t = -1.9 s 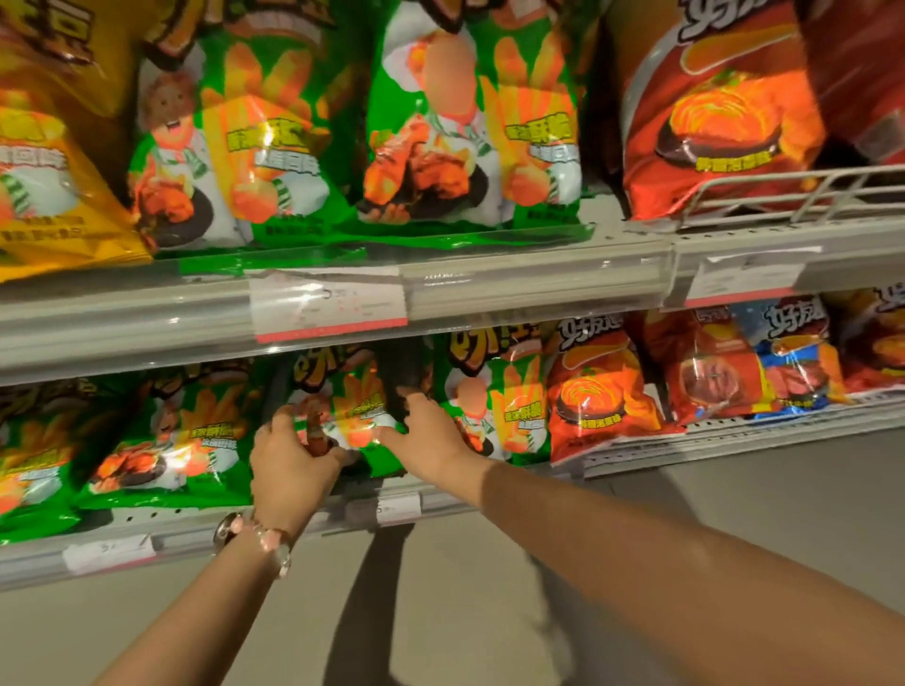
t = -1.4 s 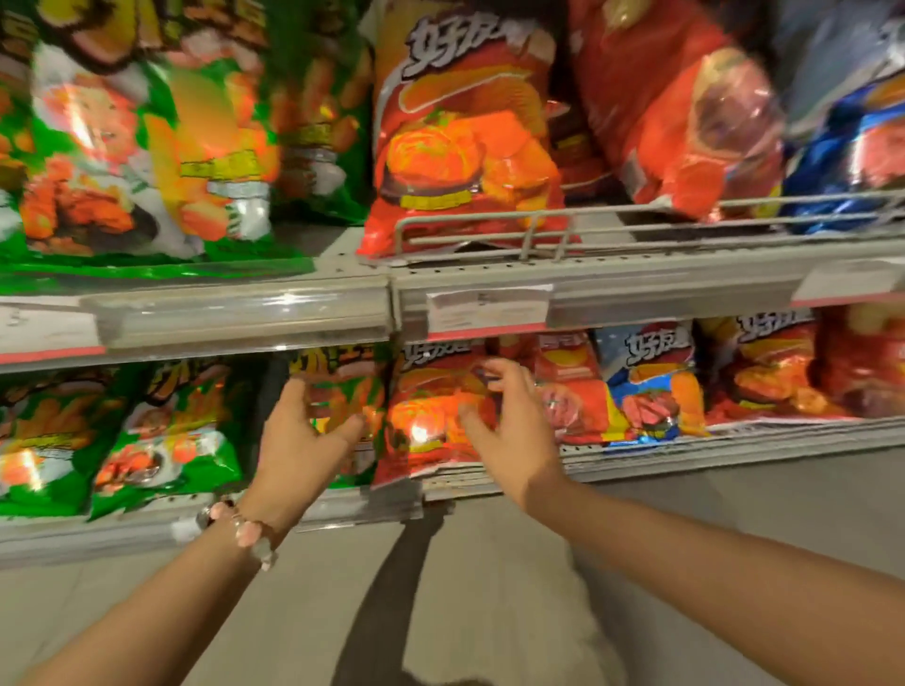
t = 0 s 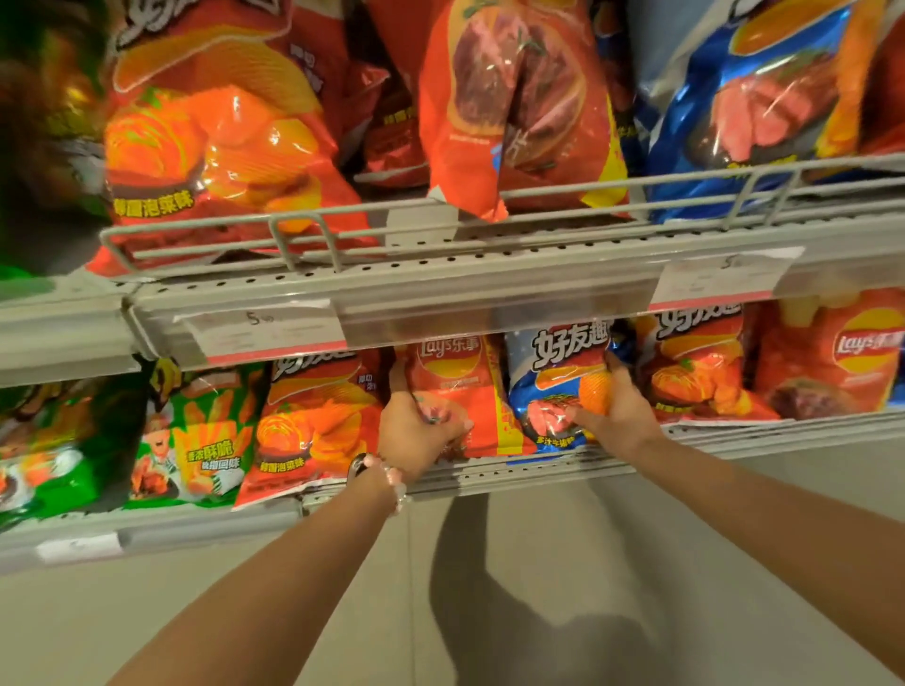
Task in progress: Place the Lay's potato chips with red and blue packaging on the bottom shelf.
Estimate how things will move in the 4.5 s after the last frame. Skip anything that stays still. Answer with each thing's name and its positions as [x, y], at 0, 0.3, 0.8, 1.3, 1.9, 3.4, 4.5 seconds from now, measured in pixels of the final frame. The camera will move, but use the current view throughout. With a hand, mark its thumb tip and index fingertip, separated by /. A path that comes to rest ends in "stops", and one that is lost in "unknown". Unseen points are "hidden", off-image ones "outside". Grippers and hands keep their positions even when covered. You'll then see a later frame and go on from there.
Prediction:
red Lay's chip bag: [455, 396] [457, 385] [459, 386] [433, 399] [317, 424] [708, 402] [726, 388]
blue steak chip bag: [561, 385] [566, 383] [581, 365] stops
orange kimchi chip bag: [699, 364] [699, 364] [674, 361] [681, 354] [468, 375] [392, 390] [392, 390]
left hand: [467, 426]/[453, 415] [472, 410]/[443, 393] [480, 415]/[401, 344] [452, 436]/[392, 352] [325, 474]/[256, 370] [833, 402]/[712, 387] [772, 380]/[713, 359]
right hand: [563, 411]/[601, 352] [598, 396]/[611, 358] [666, 368]/[730, 325] [693, 347]/[735, 317] [465, 352]/[502, 359] [760, 424]/[714, 365] outside

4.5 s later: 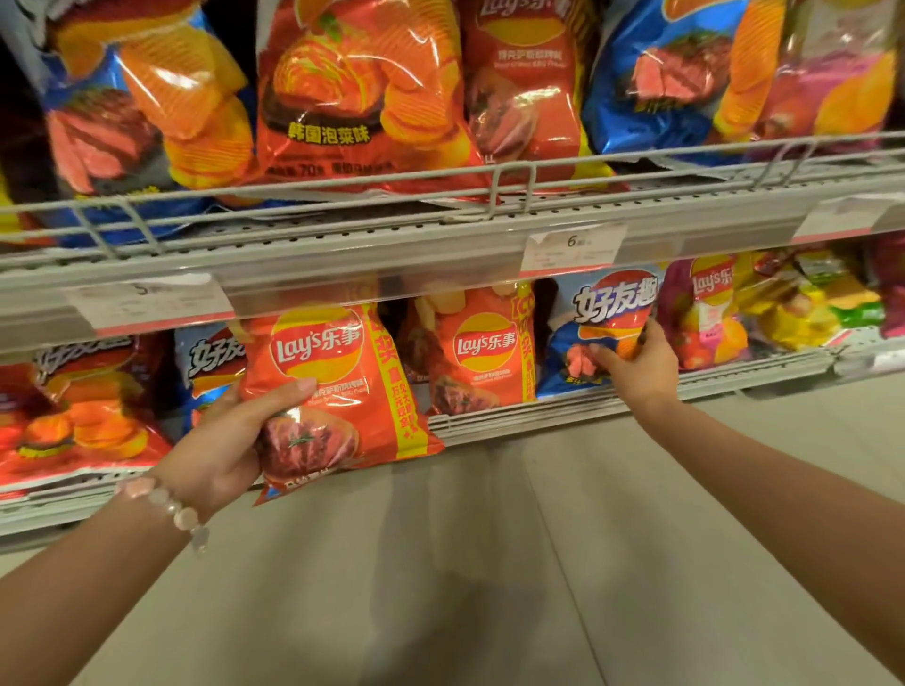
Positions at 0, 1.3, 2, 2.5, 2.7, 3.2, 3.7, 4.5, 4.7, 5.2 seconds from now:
red Lay's chip bag: [334, 393] [165, 440] [355, 414] [604, 351] [610, 329] [598, 327] [598, 330] [622, 327] stops
blue steak chip bag: [601, 332] [351, 365] [359, 387] [365, 403] stops
blue steak chip bag: [682, 74] [682, 74] [682, 74] [682, 74] [682, 74] [682, 74] [682, 74] [682, 74] [682, 74] [659, 89]
left hand: [312, 389]/[317, 366] [124, 461]/[141, 412] [340, 438]/[338, 391] [461, 298]/[485, 236] [458, 305]/[483, 163] [436, 285]/[466, 162] [432, 286]/[464, 165] [550, 221]/[568, 70] [541, 244]/[581, 92] [501, 182]/[570, 79]
right hand: [588, 347]/[623, 324] [336, 372]/[382, 354] [353, 413]/[396, 352] [610, 354]/[626, 312] [615, 317]/[640, 288] [610, 312]/[628, 292] [615, 331]/[631, 316] [750, 86]/[769, 37] [717, 29]/outside [704, 65]/[685, 55]

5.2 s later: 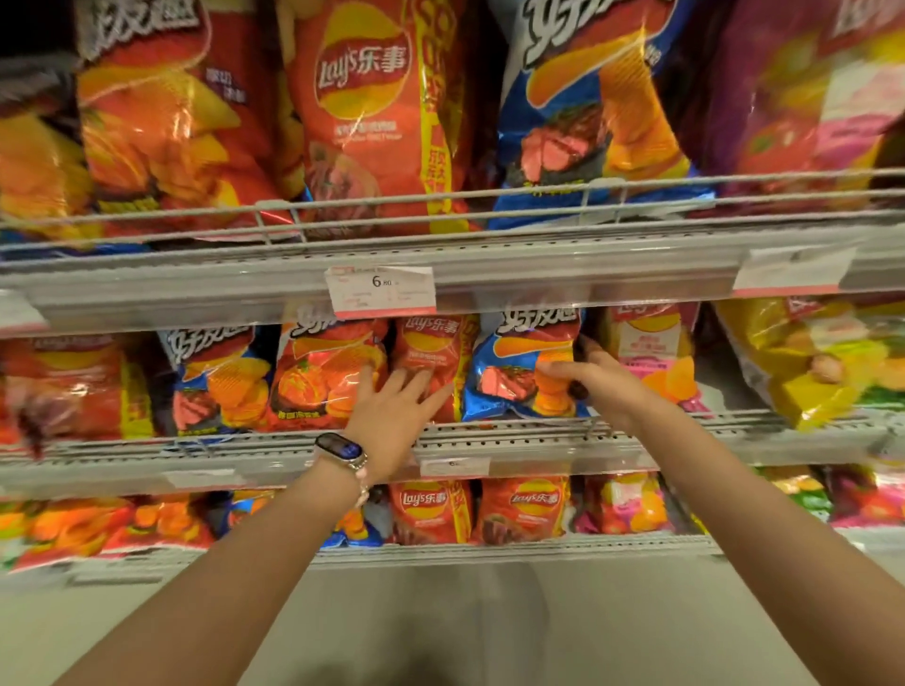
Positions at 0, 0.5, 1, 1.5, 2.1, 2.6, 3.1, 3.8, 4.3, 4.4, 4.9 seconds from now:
blue steak chip bag: [526, 362] [528, 362] [524, 364] [486, 368] [366, 369] [339, 368] [335, 374] stops
orange kimchi chip bag: [328, 368] [328, 368] [341, 365] [324, 369] [194, 389] [203, 379] [198, 381] [139, 393] [108, 405] [103, 397] [69, 375]
red Lay's chip bag: [78, 389] [78, 389] [78, 389] [78, 389] [78, 389] [78, 389] [78, 389] [80, 382] [21, 392] outside outside
left hand: [405, 425]/[452, 368] [389, 411]/[345, 363] [384, 400]/[280, 342] [350, 372]/[249, 322] [220, 414]/[128, 361] [229, 404]/[148, 346] [222, 419]/[149, 351] [99, 407]/[15, 347] [32, 404]/outside outside outside
right hand: [535, 368]/[552, 336] [537, 359]/[544, 339] [545, 334]/[554, 330] [496, 351]/[516, 337] [364, 354]/[396, 338] [330, 370]/[371, 371] [158, 398]/[238, 315] [113, 389]/[206, 310] [79, 407]/[176, 311] [78, 395]/[159, 315] [55, 360]/[129, 310]

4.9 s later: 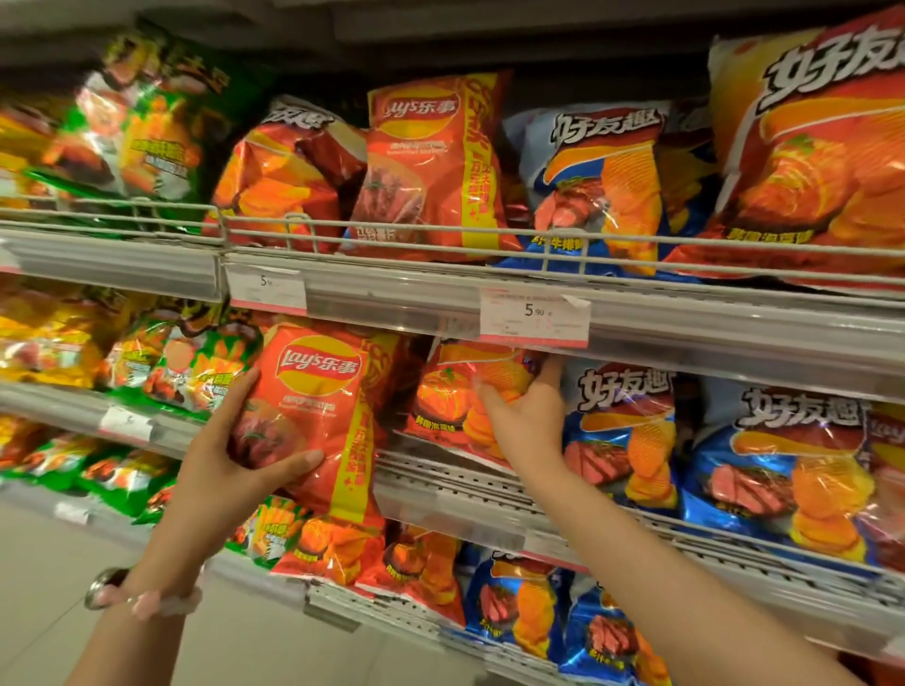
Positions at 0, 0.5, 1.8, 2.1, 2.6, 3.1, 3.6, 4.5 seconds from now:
orange kimchi chip bag: [471, 396] [481, 407] [474, 418] stops
red Lay's chip bag: [314, 417] [390, 430] outside outside outside outside stops
left hand: [316, 466]/[264, 362] [399, 493]/[333, 396] outside/[887, 441] [892, 601]/[838, 427] [874, 599]/[861, 431] outside outside outside
right hand: [474, 379]/[537, 344] [469, 393]/[517, 353] outside outside outside outside outside outside

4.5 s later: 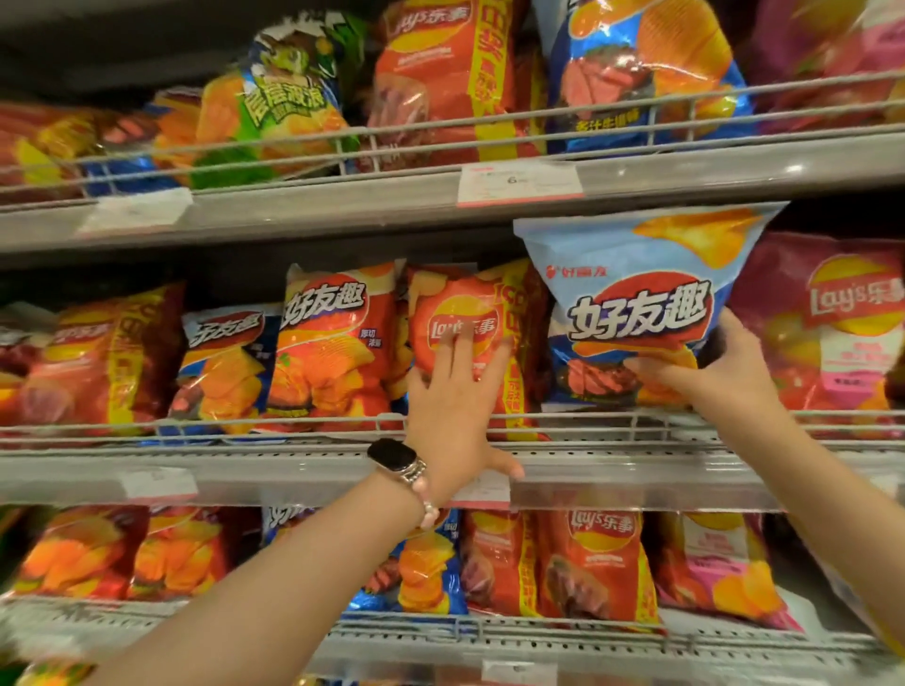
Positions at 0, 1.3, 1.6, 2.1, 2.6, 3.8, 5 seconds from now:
blue steak chip bag: [636, 304] [478, 250] [403, 328] [360, 339] [351, 353] [334, 357] [334, 357]
orange kimchi chip bag: [334, 347] [313, 316] [260, 335] [202, 350] [220, 347] [258, 346] [195, 329]
red Lay's chip bag: [102, 368] [102, 368] [102, 368] [102, 368] [102, 368] [137, 357] outside
left hand: [528, 468]/[502, 330] [308, 381]/[235, 269] [231, 386]/[181, 267] [158, 407]/[89, 301] [170, 403]/[97, 303] [138, 395]/[58, 332] outside
right hand: [624, 364]/[660, 305] [435, 338]/[476, 260] [400, 383]/[394, 329] [317, 346]/[359, 309] [316, 357]/[351, 334] [130, 369]/[244, 275] [67, 338]/[161, 289]

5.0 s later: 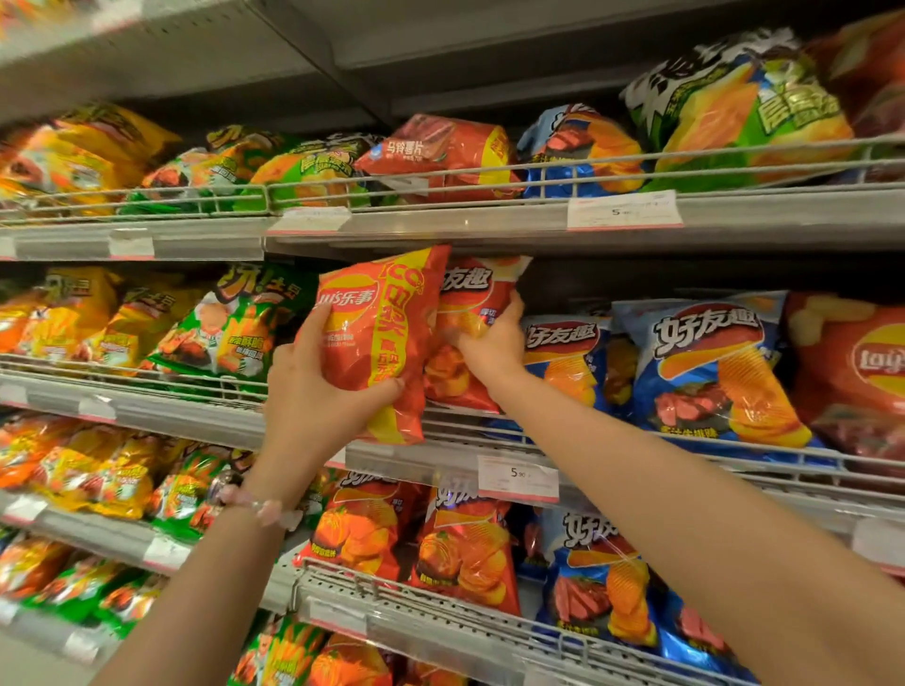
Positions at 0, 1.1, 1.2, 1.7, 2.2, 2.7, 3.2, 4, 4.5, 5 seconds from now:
orange kimchi chip bag: [467, 332] [436, 354] [436, 354] [436, 354] [436, 354] [436, 354] [436, 354] hidden hidden hidden
red Lay's chip bag: [379, 339] [602, 355] [631, 358] outside outside outside outside hidden hidden hidden
left hand: [402, 384]/[327, 299] [674, 442]/[559, 314] [707, 446]/[589, 316] [883, 529]/[817, 358] outside outside outside outside outside outside
right hand: [441, 326]/[508, 290] [582, 353]/[635, 326] [616, 354]/[659, 332] outside outside outside outside outside outside outside

